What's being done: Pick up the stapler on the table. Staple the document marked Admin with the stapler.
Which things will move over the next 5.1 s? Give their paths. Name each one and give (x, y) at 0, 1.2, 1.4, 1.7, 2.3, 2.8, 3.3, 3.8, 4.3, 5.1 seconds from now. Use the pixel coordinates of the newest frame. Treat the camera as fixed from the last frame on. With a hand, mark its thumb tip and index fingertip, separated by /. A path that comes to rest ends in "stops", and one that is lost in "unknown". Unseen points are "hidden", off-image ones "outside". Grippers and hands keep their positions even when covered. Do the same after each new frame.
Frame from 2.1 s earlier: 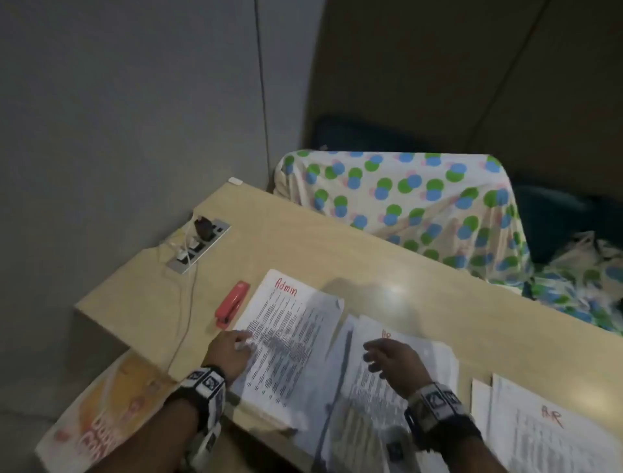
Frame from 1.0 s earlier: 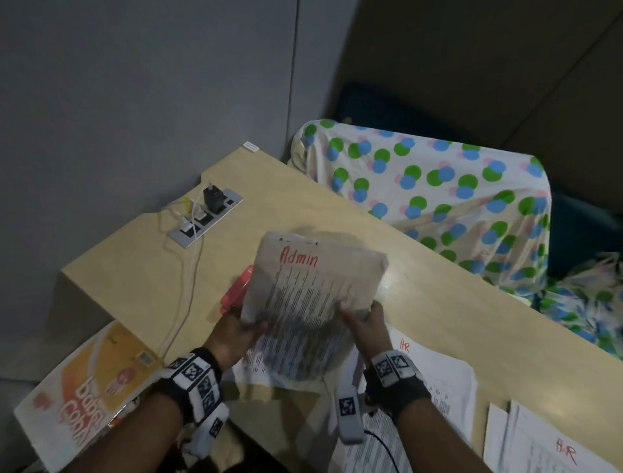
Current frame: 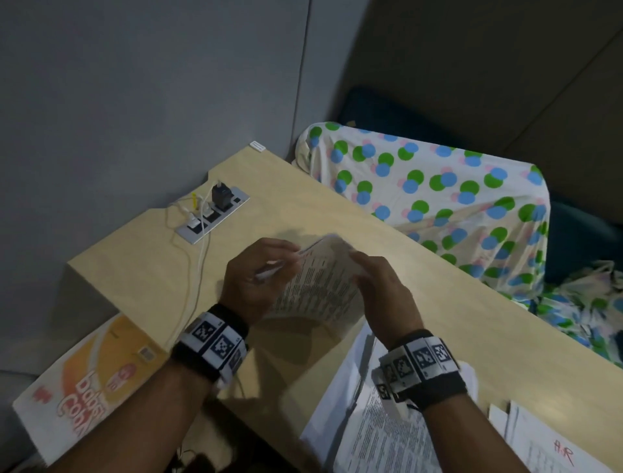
red stapler: (244, 286) (244, 286) (244, 286) (244, 286) (248, 286) (293, 266) (322, 287) (326, 300) (379, 279) (349, 274)
paper stack marked Admin: (316, 283) (320, 291) (321, 290) (332, 298) (346, 307) (334, 331) (329, 338) (321, 335) (318, 342) (324, 345)
left hand: (296, 261)/(297, 255) (272, 237)/(290, 239) (275, 241)/(287, 244) (298, 280)/(294, 268) (256, 298)/(238, 300) (269, 277)/(286, 278) (301, 285)/(312, 282) (312, 305)/(315, 299) (304, 310)/(306, 288) (323, 302)/(320, 291)
right hand: (358, 280)/(353, 253) (378, 270)/(374, 254) (371, 272)/(376, 260) (380, 275)/(375, 277) (403, 286)/(399, 278) (386, 293)/(384, 301) (383, 298)/(378, 311) (347, 276)/(330, 296) (395, 274)/(392, 271) (326, 283)/(329, 256)

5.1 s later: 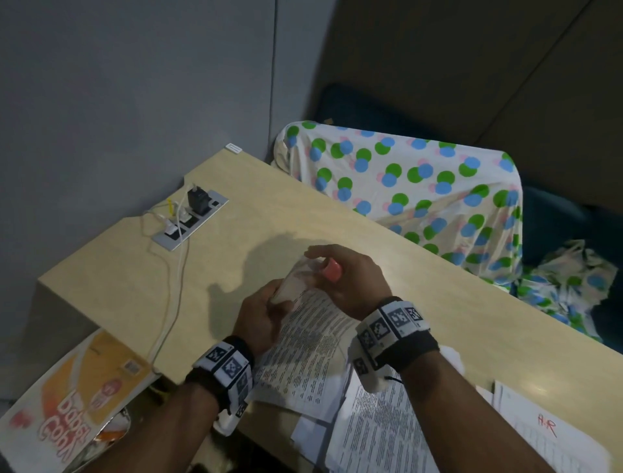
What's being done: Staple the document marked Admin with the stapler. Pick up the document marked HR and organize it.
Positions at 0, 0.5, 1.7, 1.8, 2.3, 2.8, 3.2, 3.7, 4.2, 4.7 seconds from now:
red stapler: (329, 269) (324, 266) (345, 252) (342, 254) (323, 250) (322, 252) (351, 247) (354, 292) (371, 306) (461, 417)
paper stack marked Admin: (307, 341) (304, 347) (299, 341) (298, 340) (292, 356) (293, 361) (287, 346) (281, 340) (267, 352) (264, 349)
paper stack marked HR: (382, 414) (382, 414) (382, 414) (382, 414) (382, 414) (382, 414) (382, 414) (382, 414) (382, 414) (401, 413)
left hand: (303, 298)/(300, 287) (294, 300)/(301, 289) (293, 287)/(299, 287) (293, 288)/(300, 289) (293, 295)/(301, 289) (294, 303)/(301, 293) (275, 290)/(284, 297) (253, 279)/(263, 278) (240, 305)/(236, 301) (355, 367)/(334, 356)
right hand: (304, 279)/(306, 252) (314, 275)/(311, 261) (378, 223)/(359, 230) (371, 221)/(354, 230) (338, 197)/(325, 227) (332, 208)/(324, 230) (354, 205)/(356, 212) (337, 293)/(342, 283) (354, 312)/(358, 299) (430, 411)/(446, 411)

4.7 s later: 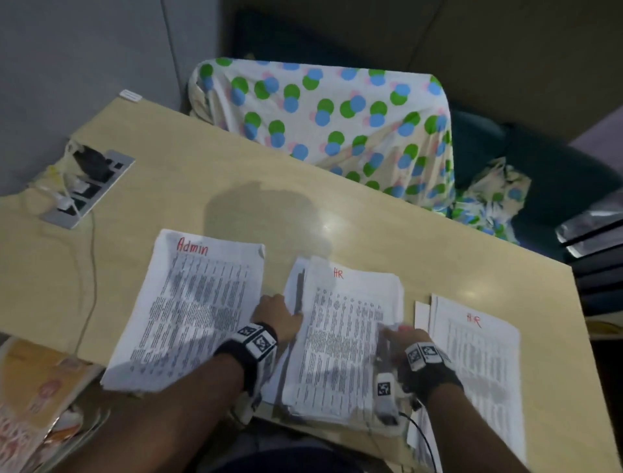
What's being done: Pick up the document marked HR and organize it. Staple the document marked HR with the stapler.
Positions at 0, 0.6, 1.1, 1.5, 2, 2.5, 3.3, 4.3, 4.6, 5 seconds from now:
red stapler: (403, 332) (383, 329) (392, 323) (415, 301) (455, 281) (452, 282) (448, 279) (449, 275) (501, 290) (416, 233)
paper stack marked HR: (339, 341) (333, 344) (344, 312) (386, 273) (406, 280) (393, 288) (390, 280) (388, 272) (398, 276) (380, 290)
left hand: (302, 310)/(282, 304) (308, 320)/(292, 306) (317, 285)/(314, 273) (349, 278)/(345, 249) (362, 251)/(354, 241) (366, 253)/(352, 227) (345, 249)/(334, 230) (328, 257)/(327, 239) (324, 249)/(329, 233) (333, 253)/(334, 237)
right hand: (377, 333)/(392, 329) (356, 327)/(368, 328) (376, 298)/(385, 303) (390, 283)/(402, 282) (436, 263)/(453, 247) (427, 263)/(437, 262) (420, 262)/(432, 260) (424, 260)/(431, 260) (484, 260)/(494, 257) (440, 181)/(448, 183)

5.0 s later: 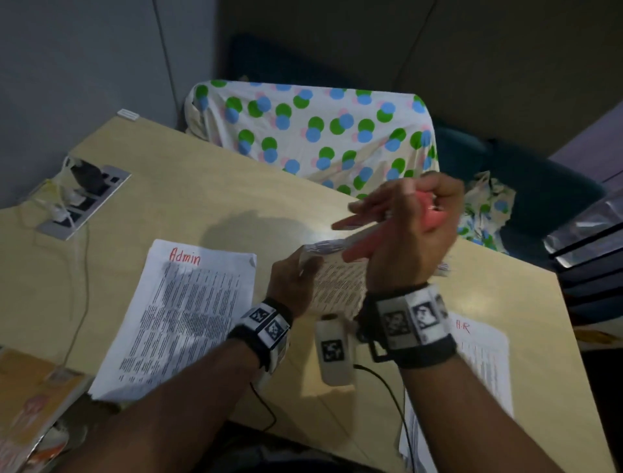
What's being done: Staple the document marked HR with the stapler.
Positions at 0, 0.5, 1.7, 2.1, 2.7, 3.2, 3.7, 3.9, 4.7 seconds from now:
red stapler: (387, 228) (357, 242) (340, 228) (346, 226) (355, 222) (440, 229) (392, 333) (387, 324) (309, 334)
paper stack marked HR: (349, 273) (342, 275) (401, 251) (409, 243) (338, 277) (334, 289) (321, 306) (314, 313) (236, 342)
left hand: (318, 255)/(320, 241) (312, 255)/(316, 249) (322, 262)/(317, 267) (327, 266)/(312, 290) (325, 255)/(329, 245) (305, 236)/(303, 227) (303, 240)/(304, 226) (287, 243)/(288, 230) (205, 262)/(206, 251)
right hand: (406, 180)/(413, 183) (366, 202)/(370, 203) (333, 190)/(324, 212) (333, 193)/(324, 215) (342, 187)/(337, 200) (415, 209)/(420, 220) (370, 298)/(372, 302) (362, 302)/(363, 290) (281, 314)/(281, 308)

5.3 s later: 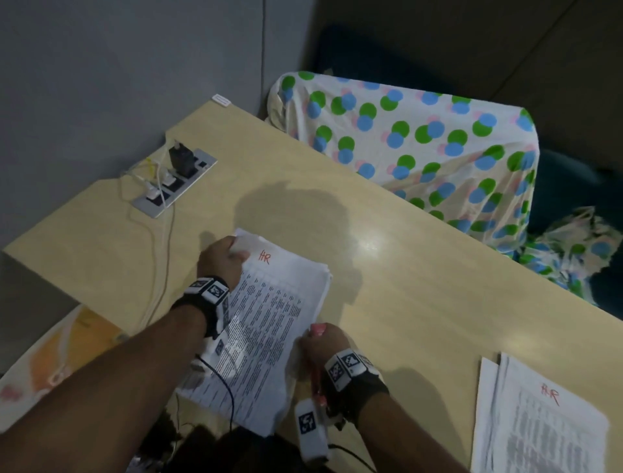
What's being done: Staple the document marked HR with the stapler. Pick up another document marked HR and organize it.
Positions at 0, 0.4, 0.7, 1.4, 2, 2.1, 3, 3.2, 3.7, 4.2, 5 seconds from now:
red stapler: (316, 353) (320, 323) (414, 360) outside outside (512, 465) (555, 393) (579, 392) (610, 395) (603, 388) (612, 383)
paper stack marked HR: (258, 330) (258, 322) (237, 313) (235, 303) stops
paper stack marked H-R: (543, 434) (543, 434) (543, 434) (543, 434) (503, 453) (488, 434) (517, 361) (536, 370) (540, 374) (536, 374) (529, 373)
left hand: (246, 252)/(242, 245) (241, 252)/(221, 223) (331, 271)/(336, 246) (478, 438)/(476, 444) (467, 423)/(445, 407) (452, 406)/(426, 379) (464, 342)/(451, 292) (493, 332)/(488, 260) (488, 321)/(497, 285) (505, 329)/(502, 301) (474, 324)/(471, 329)
right hand: (300, 338)/(299, 344) (307, 320)/(319, 310) (401, 340)/(402, 334) outside (502, 464)/(530, 472) (486, 450)/(504, 448) (524, 368)/(539, 371) (544, 363)/(593, 355) (582, 360)/(596, 356) (578, 354)/(588, 344) (581, 352)/(596, 342)

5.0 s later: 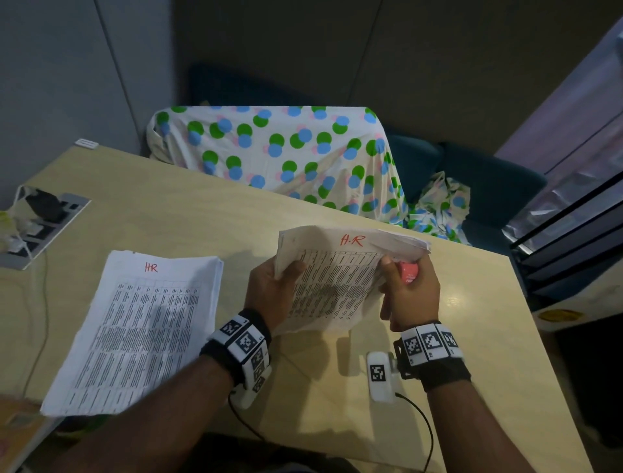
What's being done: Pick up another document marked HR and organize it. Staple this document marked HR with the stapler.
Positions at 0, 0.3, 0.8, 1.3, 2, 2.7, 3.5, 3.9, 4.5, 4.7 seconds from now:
red stapler: (407, 272) (410, 276) (425, 234) (320, 227) (326, 215) (419, 191) (239, 310) (221, 331) (232, 336) (242, 321)
paper stack marked H-R: (339, 278) (333, 278) (338, 277) (335, 276) (334, 274) (313, 272) (173, 284) (156, 328) (184, 336) (196, 336)
left hand: (303, 259)/(306, 264) (296, 257)/(298, 264) (305, 260)/(306, 276) (310, 268)/(305, 291) (313, 271)/(308, 285) (274, 245)/(277, 253) (113, 250)/(112, 254) (93, 310)/(92, 309) (129, 320)/(117, 299) (146, 319)/(130, 306)
right hand: (384, 257)/(395, 249) (390, 261)/(396, 262) (458, 189)/(452, 190) (320, 185)/(315, 190) (321, 167)/(315, 186) (399, 155)/(423, 148) (213, 297)/(220, 299) (205, 324)/(208, 325) (206, 336)/(224, 329) (226, 331)/(239, 330)

